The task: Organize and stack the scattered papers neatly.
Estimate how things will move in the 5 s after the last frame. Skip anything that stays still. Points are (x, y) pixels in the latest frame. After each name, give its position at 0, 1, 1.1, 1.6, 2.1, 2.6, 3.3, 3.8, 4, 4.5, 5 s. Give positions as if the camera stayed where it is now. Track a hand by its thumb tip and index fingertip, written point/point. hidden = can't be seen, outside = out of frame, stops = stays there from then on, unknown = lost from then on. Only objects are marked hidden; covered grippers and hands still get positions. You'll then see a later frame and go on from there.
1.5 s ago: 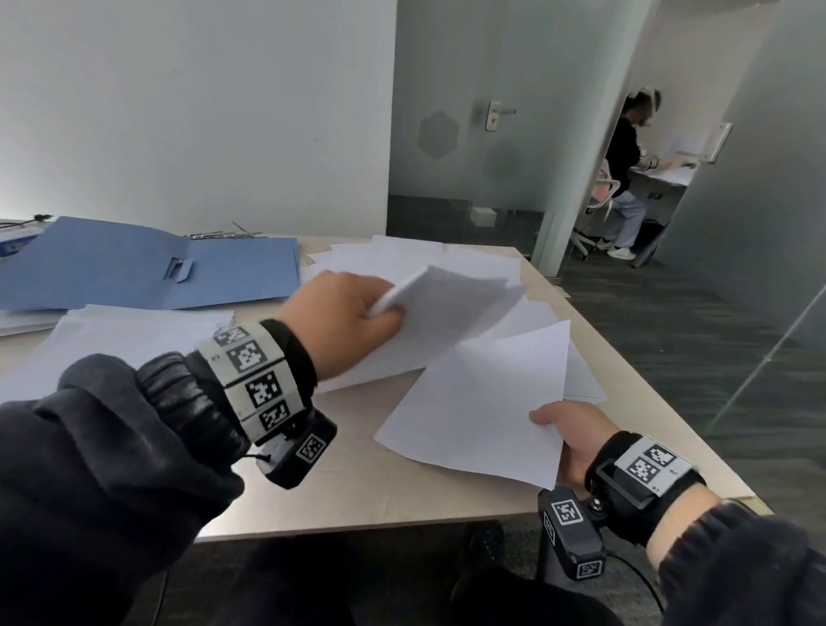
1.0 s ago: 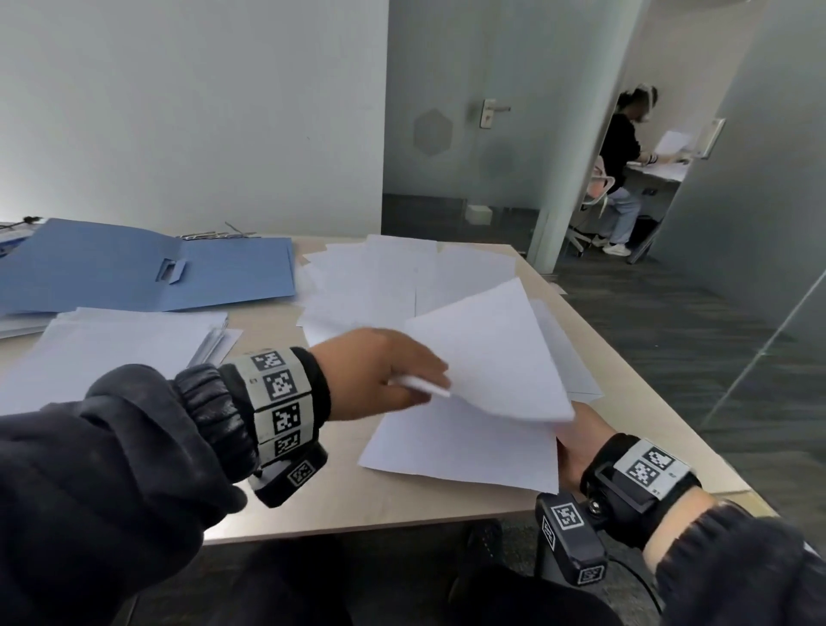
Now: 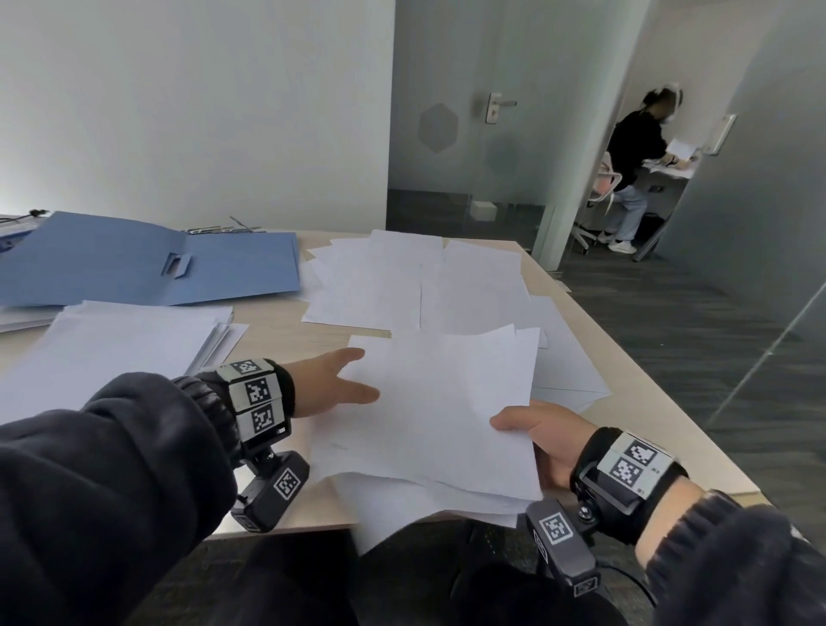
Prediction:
bundle of white paper sheets: (432, 416) (470, 260) (461, 301) (463, 298) (437, 346) (417, 325) (420, 331) (411, 343) stops
few white paper sheets: (561, 359) (561, 359) (561, 359) (561, 359) (561, 359) (539, 379) (539, 376) (575, 366) (625, 328) (619, 292) (443, 323)
left hand: (375, 391)/(361, 349) (376, 298)/(373, 250) (382, 323)/(369, 268) (391, 335)/(385, 294) (393, 368)/(395, 360) (391, 353)/(394, 341) (395, 352)/(398, 342) (393, 349)/(393, 340) (390, 351)/(391, 339) (385, 354)/(390, 341) (375, 331)/(378, 329)
right hand: (488, 431)/(483, 426) (487, 330)/(490, 320) (491, 343)/(490, 328) (496, 341)/(492, 327) (497, 338)/(489, 354) (577, 359)/(602, 366) (554, 388)/(584, 387) (642, 385)/(656, 389) (684, 395)/(701, 408) (677, 366)/(673, 364) (512, 366)/(506, 348)

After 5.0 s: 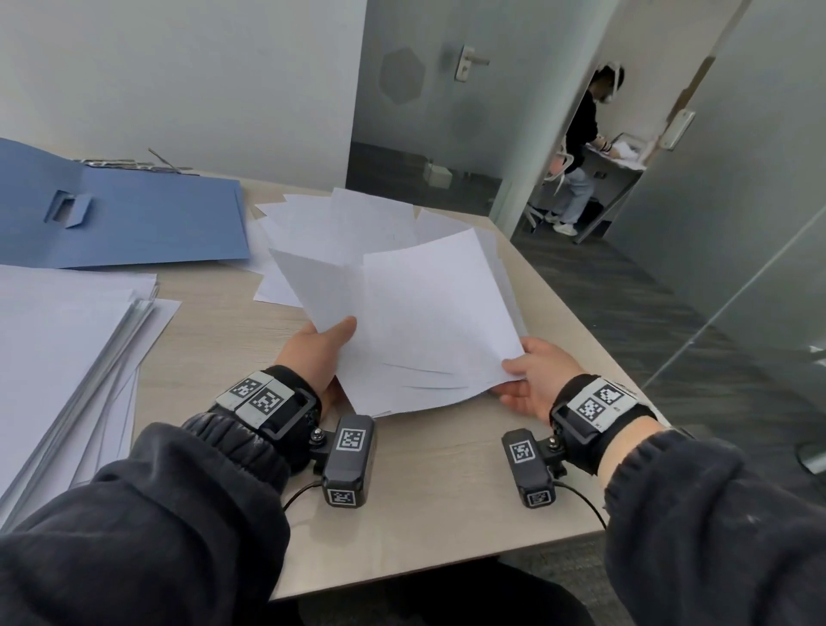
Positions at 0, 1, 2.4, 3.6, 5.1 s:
bundle of white paper sheets: (394, 336) (377, 331) (377, 332) (424, 297) outside
white paper sheet: (482, 290) (464, 274) (441, 379) hidden hidden
left hand: (356, 323)/(358, 319) (336, 351)/(340, 317) (349, 346)/(340, 306) (369, 304)/(345, 266) outside
right hand: (505, 367)/(498, 346) (483, 332)/(519, 313) (459, 343)/(455, 348) (482, 327)/(491, 285) (170, 354)/(161, 360)

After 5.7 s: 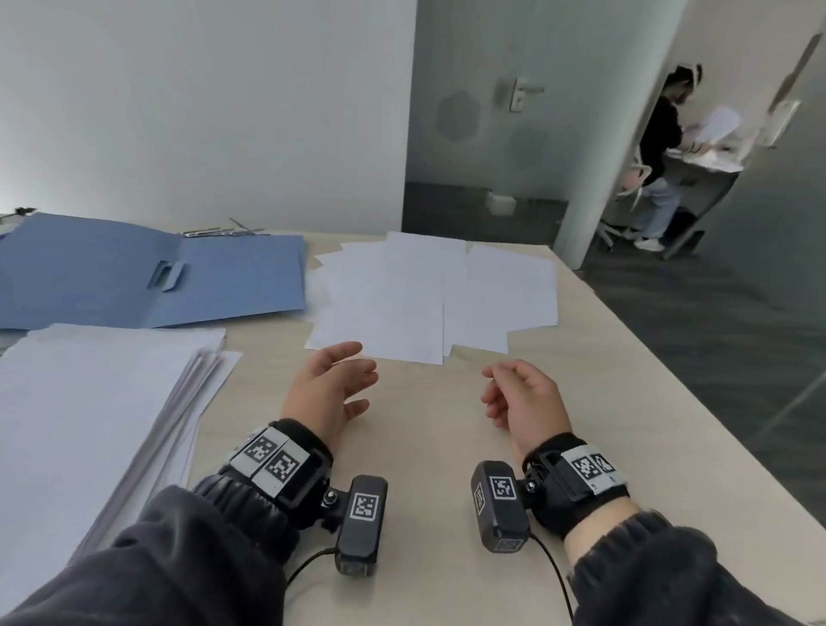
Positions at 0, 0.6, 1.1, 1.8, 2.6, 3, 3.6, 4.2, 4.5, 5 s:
fanned batch of white paper sheets: (426, 297) (436, 293) (433, 300) (447, 319) (461, 410) (472, 425) (490, 416) (478, 391) stops
thin set of white paper sheets: hidden hidden hidden hidden (447, 451) (456, 473) (447, 461) (468, 468) (462, 441) (509, 345)
left hand: (364, 365)/(362, 347) (391, 330)/(396, 316) (398, 327)/(388, 301) (412, 349)/(388, 312) (401, 454)/(383, 400) (413, 460)/(383, 388) (353, 395)/(356, 389) (380, 441)/(376, 427) (372, 426)/(372, 424) (352, 426)/(365, 419)
right hand: (497, 372)/(482, 379) (501, 324)/(499, 327) (463, 328)/(468, 326) (485, 332)/(491, 324) (514, 444)/(522, 412) (512, 486)/(529, 434) (511, 487)/(529, 435) (443, 613)/(423, 451) (475, 537)/(426, 472) (608, 361)/(591, 363)

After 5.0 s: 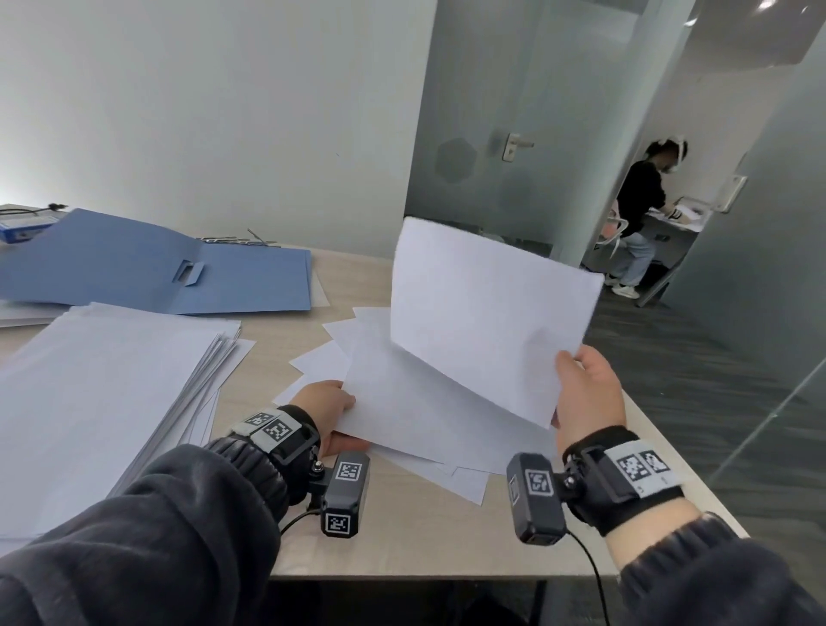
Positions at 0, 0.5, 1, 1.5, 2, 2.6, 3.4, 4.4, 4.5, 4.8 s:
fanned batch of white paper sheets: (419, 413) (419, 413) (419, 413) (419, 413) (419, 413) (424, 387) (442, 401) (427, 420) (434, 419) (442, 423)
thin set of white paper sheets: (484, 342) (453, 406) (432, 373) (508, 309) (440, 318) (464, 353) hidden hidden hidden hidden
left hand: (350, 404)/(361, 400) (363, 394)/(363, 394) (331, 395)/(339, 382) (352, 349)/(361, 353) (344, 362)/(355, 367) (355, 373)/(349, 370) (384, 379)/(380, 352) (369, 393)/(326, 357) (374, 391)/(334, 358) (386, 374)/(355, 358)
right hand: (559, 357)/(546, 359) (539, 413)/(533, 409) (497, 423)/(489, 391) (582, 345)/(572, 346) (468, 335)/(446, 320) (472, 372)/(497, 344) (484, 418)/(500, 369) (542, 386)/(556, 385) (525, 384)/(538, 383) (516, 380)/(519, 387)

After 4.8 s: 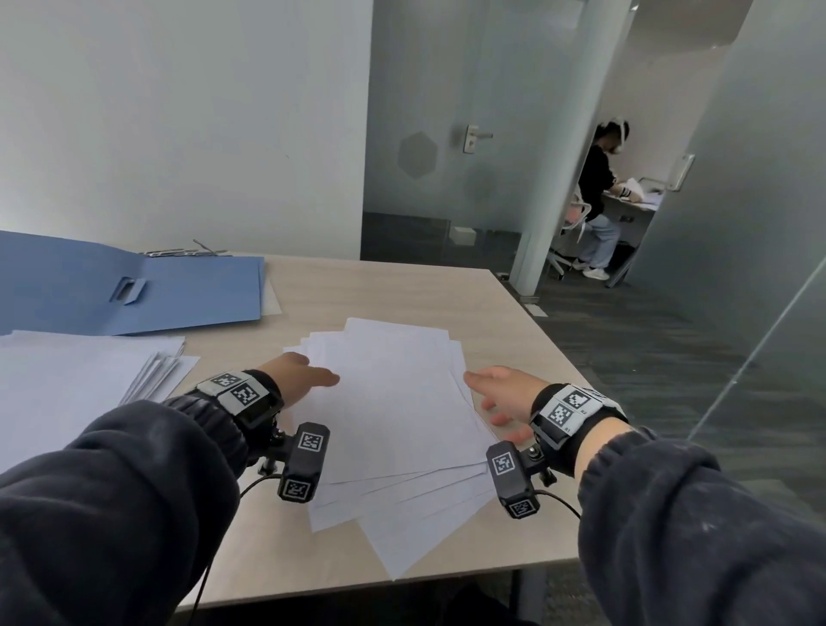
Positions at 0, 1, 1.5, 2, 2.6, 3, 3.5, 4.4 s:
fanned batch of white paper sheets: (394, 423) (391, 421) (387, 423) (395, 416) (386, 397) (406, 301) (407, 273) (421, 356)
left hand: (334, 378)/(304, 365) (336, 382)/(326, 380) (332, 375)/(318, 387) (320, 393)/(309, 385) (325, 400)/(331, 376) (325, 335)/(327, 322) (340, 307)/(337, 289) (374, 334)/(368, 321)
right hand: (464, 373)/(471, 380) (456, 369)/(466, 383) (437, 370)/(455, 376) (439, 393)/(448, 388) (435, 401)/(441, 389) (452, 313)/(457, 321) (456, 290)/(458, 280) (481, 304)/(482, 299)

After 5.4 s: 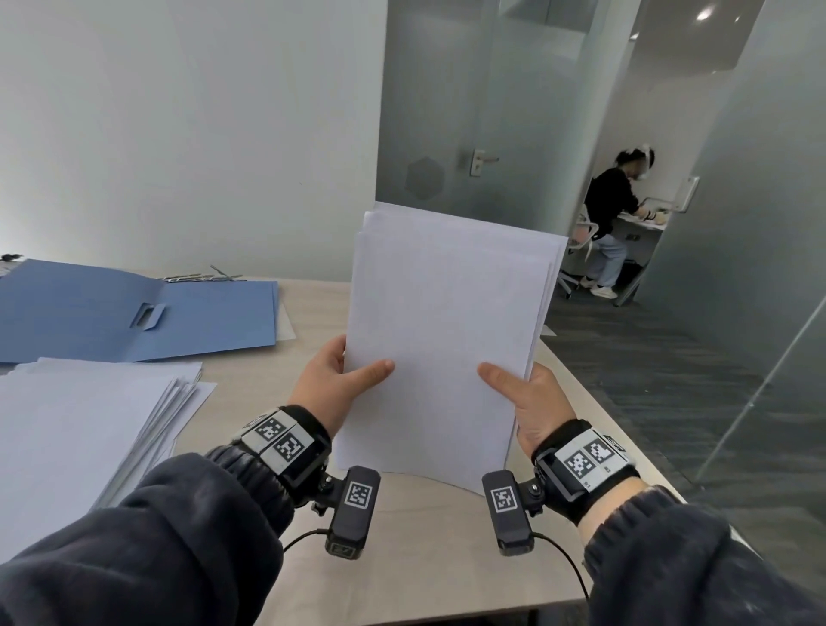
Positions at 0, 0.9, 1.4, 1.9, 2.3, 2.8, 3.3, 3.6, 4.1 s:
fanned batch of white paper sheets: (441, 348) (438, 341) (445, 340) (364, 370) (113, 461) (54, 477) hidden hidden hidden
thick stack of white paper: (77, 439) (77, 439) (77, 439) (77, 439) (77, 439) outside (99, 480) (334, 441) (437, 402)
left hand: (393, 365)/(379, 341) (384, 356)/(374, 330) (385, 371)/(381, 342) (281, 386)/(291, 361) outside outside (72, 470)/(86, 450) (263, 439)/(268, 414) (377, 397)/(376, 376)
right hand: (482, 374)/(471, 361) (481, 352)/(475, 340) (480, 370)/(475, 356) (407, 377)/(396, 373) (172, 443)/(169, 434) (163, 424)/(166, 425) (265, 413)/(267, 415) (416, 408)/(418, 405) (508, 401)/(496, 402)

